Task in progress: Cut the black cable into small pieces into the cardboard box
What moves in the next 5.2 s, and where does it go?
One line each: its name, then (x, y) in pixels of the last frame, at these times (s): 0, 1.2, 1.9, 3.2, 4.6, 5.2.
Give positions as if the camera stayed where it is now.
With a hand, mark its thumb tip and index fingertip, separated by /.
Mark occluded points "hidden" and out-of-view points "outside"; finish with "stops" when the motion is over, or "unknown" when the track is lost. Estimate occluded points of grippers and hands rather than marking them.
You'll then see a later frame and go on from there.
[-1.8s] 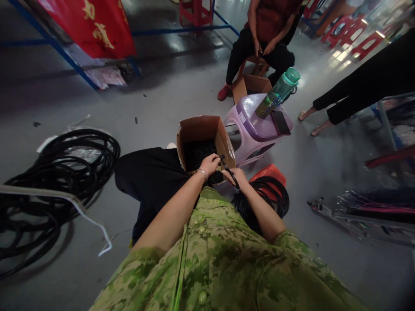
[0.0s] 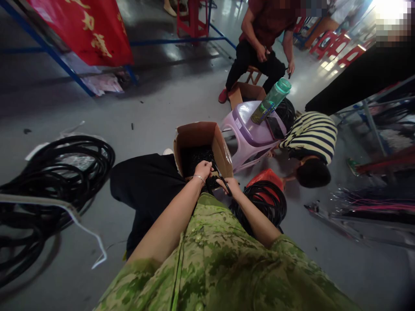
right hand: (215, 180)/(222, 188) (218, 178)/(220, 185) (218, 174)/(225, 180) (218, 176)/(226, 184) (216, 174)/(221, 179) (218, 176)/(225, 184)

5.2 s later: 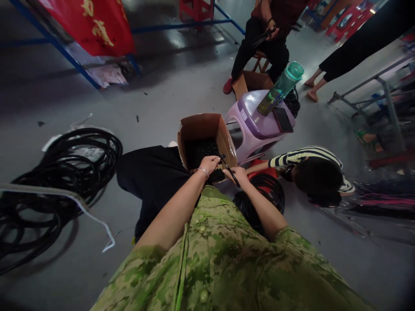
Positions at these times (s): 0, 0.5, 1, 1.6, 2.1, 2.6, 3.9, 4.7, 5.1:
black-handled scissors: (229, 169) (228, 169) (229, 169) (227, 171) (225, 174) (228, 180) (231, 171) stops
right hand: (223, 169)/(230, 177) (221, 171)/(227, 176) (221, 168)/(228, 176) (220, 171)/(226, 177) (219, 175)/(226, 180) (221, 176)/(225, 185) (224, 171)/(229, 175) (223, 173)/(231, 181) (221, 171)/(227, 180)

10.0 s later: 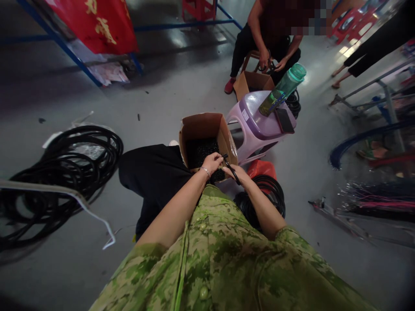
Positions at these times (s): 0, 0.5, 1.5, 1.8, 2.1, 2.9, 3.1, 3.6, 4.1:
black-handled scissors: (231, 169) (230, 171) (231, 169) (231, 169) (228, 171) (229, 170) (227, 170) (223, 173) (222, 187)
black cable: (223, 157) (223, 156) (223, 157) (221, 157) (217, 157) (219, 157) (218, 158) (211, 157) hidden
left hand: (224, 159)/(223, 160) (223, 157)/(222, 158) (222, 159)/(223, 160) (221, 157)/(220, 159) (217, 155)/(217, 157) (220, 156)/(219, 159) (216, 155)/(217, 158) (211, 150)/(213, 156) unknown
right hand: (222, 168)/(226, 173) (223, 169)/(230, 178) (223, 164)/(225, 173) (222, 165)/(227, 177) (219, 168)/(225, 179) (221, 166)/(226, 177) (219, 167)/(224, 178) (216, 171)/(223, 181) (217, 188)/(224, 195)

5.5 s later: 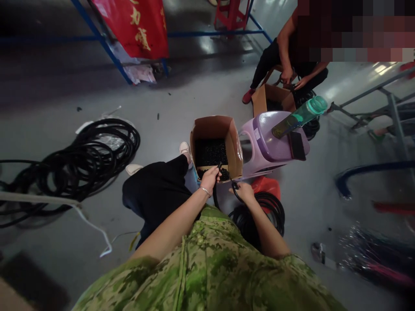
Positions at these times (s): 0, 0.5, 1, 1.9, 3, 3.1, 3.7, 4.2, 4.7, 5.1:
black-handled scissors: hidden (222, 176) (234, 198) (228, 192) (226, 190) (226, 190) (225, 193) (229, 190) stops
black cable: (219, 168) (214, 168) (222, 172) (219, 174) (220, 174) (221, 174) (220, 177) (222, 180) (221, 175) (222, 173)
left hand: (220, 167)/(222, 167) (216, 168)/(217, 168) (220, 173)/(221, 175) (218, 173)/(220, 175) (219, 174)/(220, 177) (220, 174)/(220, 177) (220, 175)/(219, 178) (225, 178)/(222, 179) (222, 175)/(221, 176) (224, 174)/(223, 175)

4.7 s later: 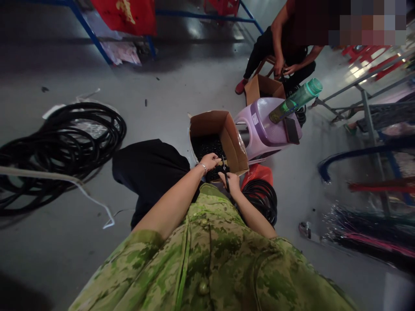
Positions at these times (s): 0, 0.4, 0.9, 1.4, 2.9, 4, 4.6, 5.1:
right hand: (219, 172)/(223, 182) (220, 174)/(223, 180) (223, 171)/(226, 177) (223, 170)/(227, 180) (221, 171)/(227, 182) (226, 173)/(229, 179) (225, 170)/(227, 174) (224, 171)/(230, 180)

